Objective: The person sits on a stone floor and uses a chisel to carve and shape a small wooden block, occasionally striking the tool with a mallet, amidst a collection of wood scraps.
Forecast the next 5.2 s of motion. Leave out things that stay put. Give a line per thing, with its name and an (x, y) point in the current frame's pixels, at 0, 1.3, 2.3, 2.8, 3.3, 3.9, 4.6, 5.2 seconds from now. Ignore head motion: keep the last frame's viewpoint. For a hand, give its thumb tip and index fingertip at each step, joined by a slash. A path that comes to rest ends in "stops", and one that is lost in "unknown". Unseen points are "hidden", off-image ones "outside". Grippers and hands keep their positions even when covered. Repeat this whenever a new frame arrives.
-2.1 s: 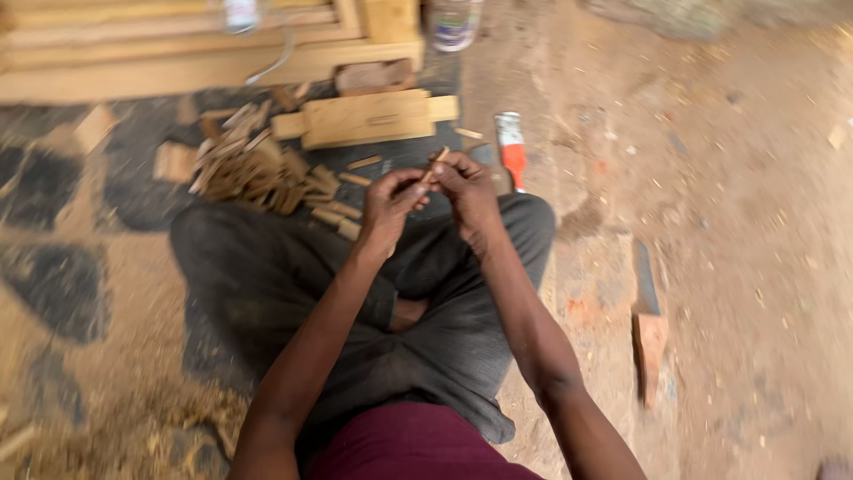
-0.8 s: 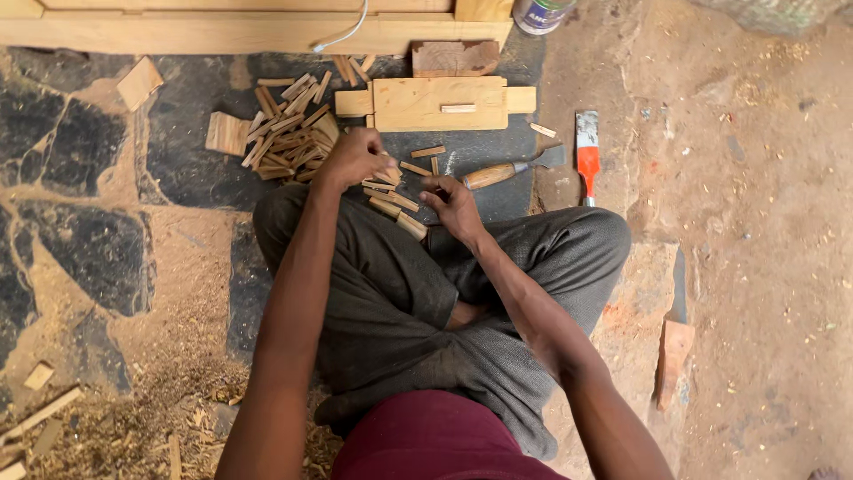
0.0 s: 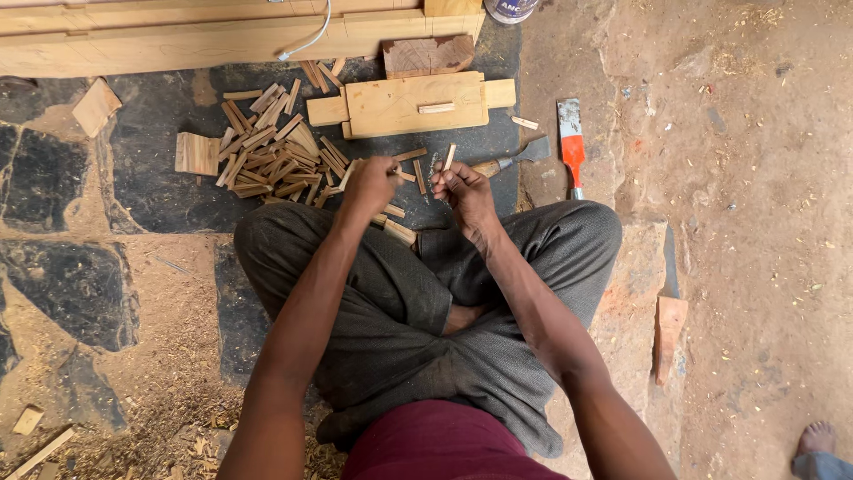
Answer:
wide orange chisel with wooden handle: (573, 156) (573, 156) (581, 160) (567, 106) (461, 173) (492, 169) (463, 174) (462, 176)
small pale wooden peg: (449, 159) (445, 158) (437, 93) (445, 93) stops
left hand: (399, 182)/(397, 177) (429, 162)/(436, 151) (443, 117)/(443, 93) (453, 117)/(423, 73) (446, 122)/(406, 75) (454, 124)/(404, 79) (452, 118)/(393, 78) (447, 121)/(392, 75)
right hand: (442, 167)/(433, 163) (465, 151)/(455, 143) (571, 190)/(580, 188) (560, 166)/(586, 136) (466, 234)/(480, 198) (480, 238)/(499, 218) (475, 231)/(484, 208) (473, 236)/(481, 216)

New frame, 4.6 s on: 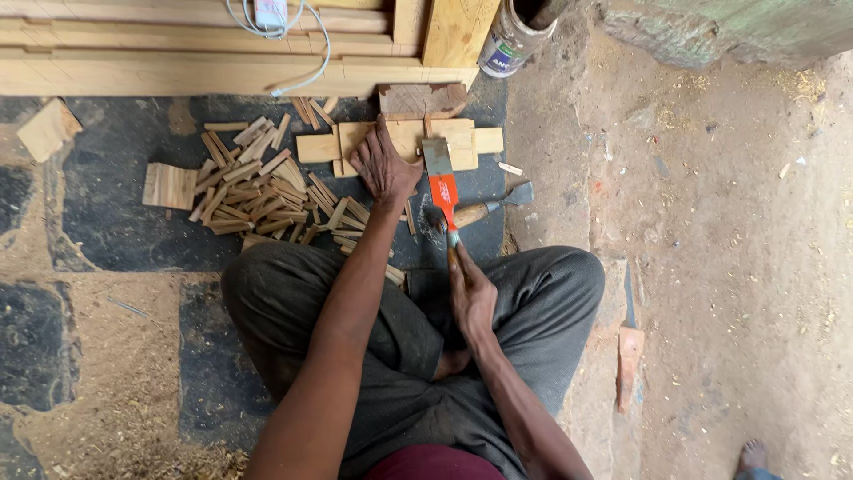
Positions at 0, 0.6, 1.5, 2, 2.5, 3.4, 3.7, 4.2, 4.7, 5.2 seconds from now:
wide orange chisel with wooden handle: (449, 213) (446, 215) (446, 219) (448, 219) (445, 223) (441, 193) (439, 191) (495, 201) (470, 198) (465, 207)
left hand: (431, 155)/(376, 113) (427, 157)/(374, 111) (419, 166)/(406, 104) (421, 160)/(406, 106) (420, 159)/(405, 107) (417, 158)/(401, 103) (417, 156)/(403, 102) (427, 157)/(430, 138) (407, 150)/(414, 131) (422, 157)/(421, 134)
right hand: (455, 267)/(464, 245) (453, 272)/(460, 252) (455, 274)/(458, 267) (457, 280)/(462, 262) (451, 270)/(456, 249) (448, 246)/(453, 227) (441, 246)/(449, 228) (488, 249)/(494, 232) (465, 248)/(475, 229) (461, 253)/(473, 234)

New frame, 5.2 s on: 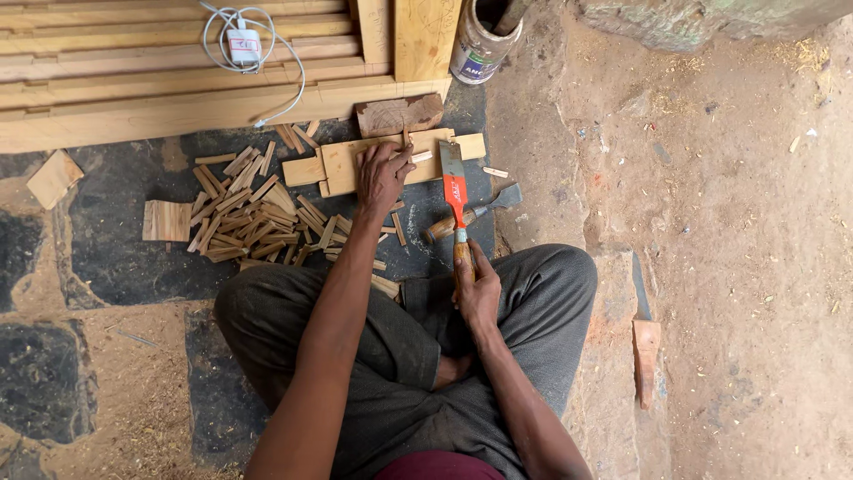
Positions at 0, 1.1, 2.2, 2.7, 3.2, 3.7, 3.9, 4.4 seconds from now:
wide orange chisel with wooden handle: (458, 213) (457, 219) (443, 209) (452, 226) (445, 228) (441, 220) (445, 226) (434, 203)
left hand: (414, 167)/(411, 145) (418, 170)/(409, 146) (408, 169)/(384, 116) (409, 166)/(390, 117) (401, 168)/(386, 119) (400, 164)/(386, 115) (400, 162)/(385, 112) (396, 156)/(385, 113)
right hand: (459, 259)/(470, 239) (460, 267)/(473, 246) (460, 258)/(460, 251) (471, 279)/(472, 262) (459, 274)/(461, 251) (456, 266)/(462, 248) (459, 271)/(464, 251) (449, 255)/(453, 237)

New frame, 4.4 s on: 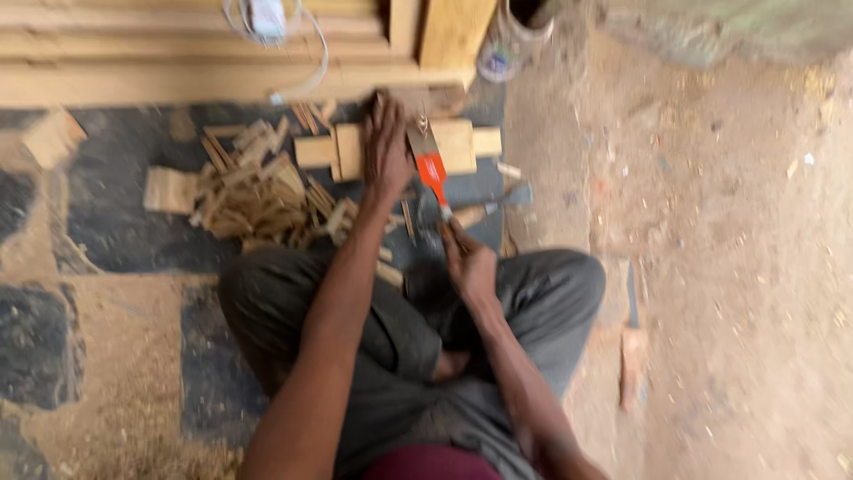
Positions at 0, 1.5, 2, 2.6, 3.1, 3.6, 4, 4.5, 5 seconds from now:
wide orange chisel with wooden handle: (440, 195) (476, 190) (455, 196) (458, 220) (450, 218) (448, 216) (448, 216) (440, 191) (439, 200)
small pale wooden peg: (422, 127) (407, 135) (408, 133) (418, 138) (414, 134) (414, 131) (414, 131) (411, 124) (411, 121)
left hand: (404, 143)/(398, 98) (414, 155)/(412, 136) (421, 152)/(388, 99) (418, 160)/(396, 107) (404, 156)/(392, 99) (413, 148)/(389, 98) (407, 159)/(392, 107) (423, 155)/(391, 103) (403, 153)/(394, 102)
right hand: (451, 248)/(456, 231) (474, 235)/(483, 219) (460, 248)/(471, 225) (472, 270)/(474, 256) (461, 266)/(467, 246) (460, 262)/(465, 246) (459, 254)/(464, 239) (456, 247)/(461, 231) (444, 244)/(451, 225)

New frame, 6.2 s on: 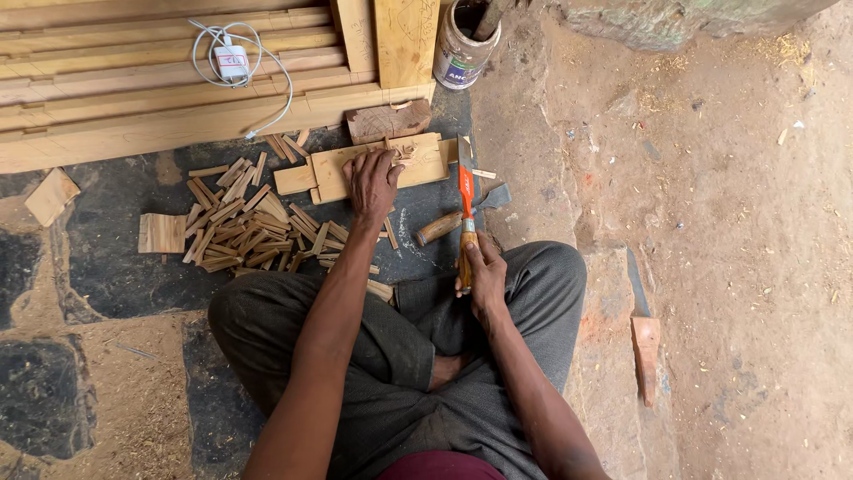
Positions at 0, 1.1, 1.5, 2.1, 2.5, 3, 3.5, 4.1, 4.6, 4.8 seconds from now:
wide orange chisel with wooden handle: (467, 204) (432, 211) (427, 209) (438, 226) (439, 229) (425, 205) (427, 210) (475, 194) (449, 192) (451, 188)
left hand: (403, 165)/(392, 148) (402, 166)/(365, 121) (403, 176)/(369, 124) (406, 177)/(378, 127) (399, 179)/(375, 125) (394, 171)/(374, 122) (397, 176)/(374, 125) (399, 157)/(399, 159) (393, 151)/(395, 129) (393, 165)/(391, 142)
right hand: (469, 245)/(472, 226) (442, 269)/(451, 239) (441, 263)/(443, 261) (450, 278)/(455, 256) (452, 275)/(456, 252) (442, 256)/(448, 238) (435, 250)/(441, 230) (469, 239)/(480, 221) (443, 230)/(459, 209) (444, 228)/(461, 207)

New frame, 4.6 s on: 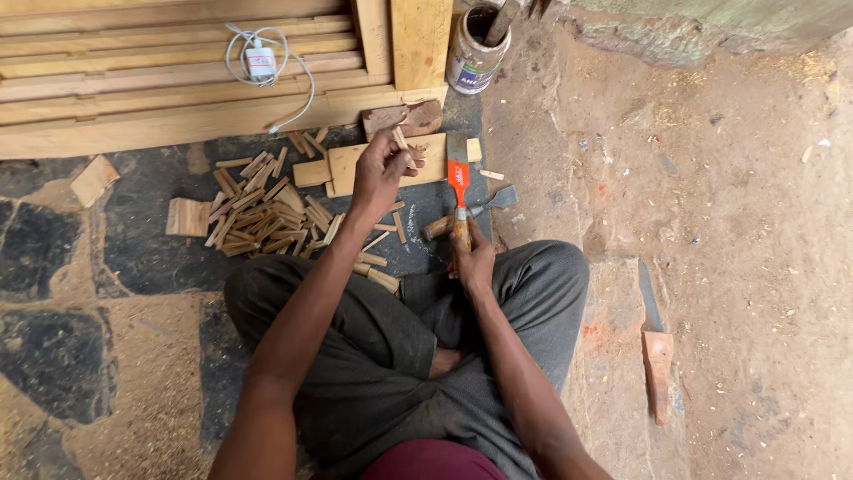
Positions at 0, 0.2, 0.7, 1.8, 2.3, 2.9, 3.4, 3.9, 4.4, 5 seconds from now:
wide orange chisel with wooden handle: (460, 195) (462, 192) (464, 194) (467, 200) (443, 206) (452, 223) (444, 215) (443, 214) (436, 202) (459, 201)
small pale wooden peg: (401, 141) (397, 152) (383, 150) (404, 151) (410, 152) (419, 153) (414, 149) (414, 147) (409, 146) (403, 146)
left hand: (407, 152)/(409, 132) (407, 166)/(405, 145) (395, 148)/(390, 137) (417, 170)/(406, 147) (418, 171)/(385, 125) (421, 175)/(390, 129) (416, 175)/(388, 126) (415, 178)/(388, 126) (415, 170)/(386, 122) (385, 126)/(399, 131)
right hand: (453, 232)/(469, 212) (453, 230)/(472, 210) (455, 227)/(471, 206) (457, 251)/(479, 222) (453, 261)/(463, 234) (466, 275)/(471, 252) (462, 265)/(468, 244) (457, 259)/(463, 238) (448, 247)/(454, 229) (450, 241)/(467, 223)

